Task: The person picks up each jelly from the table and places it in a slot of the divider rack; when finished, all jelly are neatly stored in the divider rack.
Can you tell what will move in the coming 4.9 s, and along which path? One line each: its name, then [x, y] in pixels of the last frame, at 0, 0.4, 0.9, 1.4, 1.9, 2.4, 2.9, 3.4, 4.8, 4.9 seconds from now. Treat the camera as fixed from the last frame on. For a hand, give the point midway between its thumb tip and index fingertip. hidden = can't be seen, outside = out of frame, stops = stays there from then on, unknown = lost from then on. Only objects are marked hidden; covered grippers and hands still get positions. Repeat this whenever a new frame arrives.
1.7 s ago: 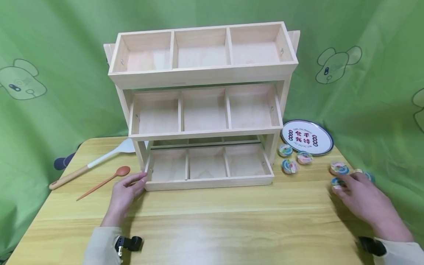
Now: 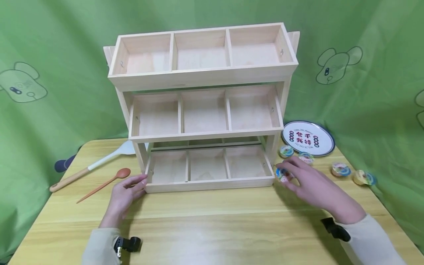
pink jelly cup with blue lid: [283, 174] [271, 170] [251, 169] [236, 170] [223, 166] [208, 167] [190, 169] [174, 168] [155, 176] [155, 176]
right hand: [287, 174] [277, 170] [256, 170] [242, 171] [228, 167] [214, 167] [198, 169] [181, 168] [164, 175] [164, 175]

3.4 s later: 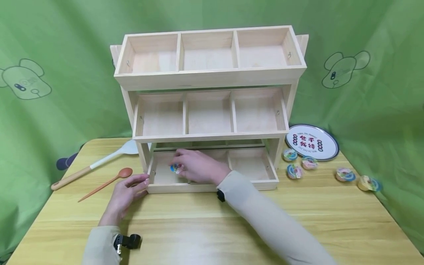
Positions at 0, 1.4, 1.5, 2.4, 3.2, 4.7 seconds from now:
pink jelly cup with blue lid: [177, 169] [158, 176] stops
right hand: [185, 169] [167, 176] [166, 176] [191, 173] [221, 171] [282, 167]

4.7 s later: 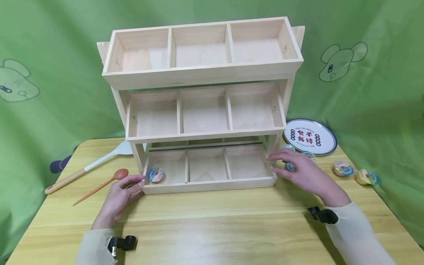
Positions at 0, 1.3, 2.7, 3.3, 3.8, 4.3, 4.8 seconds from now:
pink jelly cup with blue lid: [290, 166] [292, 168] [294, 170] [284, 170] [267, 170] [252, 171] [239, 172]
right hand: [280, 165] [295, 166] [297, 168] [288, 170] [273, 169] [257, 172] [243, 174]

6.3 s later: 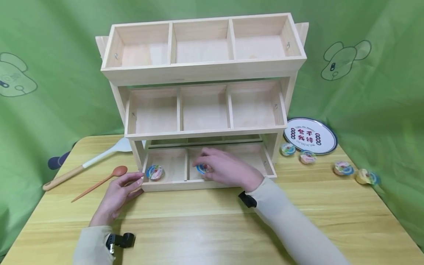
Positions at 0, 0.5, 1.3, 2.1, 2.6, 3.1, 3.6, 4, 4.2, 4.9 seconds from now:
pink jelly cup with blue lid: [203, 169] [186, 168] [171, 171] stops
right hand: [208, 171] [192, 172] [179, 172] [181, 171] [197, 170] [212, 173] [230, 172] [245, 170] [251, 169] [273, 165]

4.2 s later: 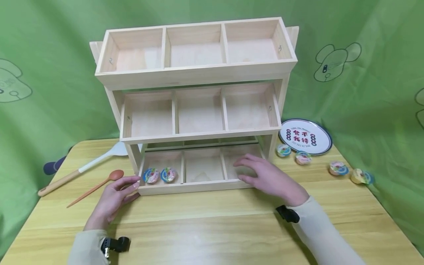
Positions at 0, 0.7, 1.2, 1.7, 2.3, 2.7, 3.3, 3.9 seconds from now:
pink jelly cup with blue lid: [303, 158] [303, 158] [303, 158] [303, 158] [303, 158] [303, 158] [302, 163] [297, 167]
right hand: [246, 170] [269, 166] [286, 162] [301, 157] [306, 155] [305, 156] [305, 161] [299, 165]

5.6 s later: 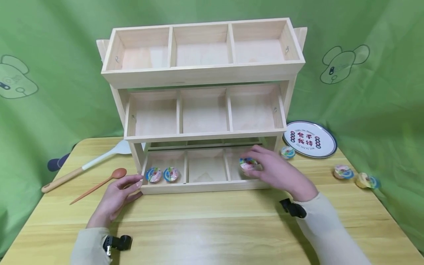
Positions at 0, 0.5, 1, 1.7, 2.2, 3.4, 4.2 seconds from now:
pink jelly cup with blue lid: [248, 163] [232, 164] [215, 166] [197, 171] stops
right hand: [252, 164] [236, 165] [219, 167] [204, 172] [201, 172] [217, 171] [240, 168]

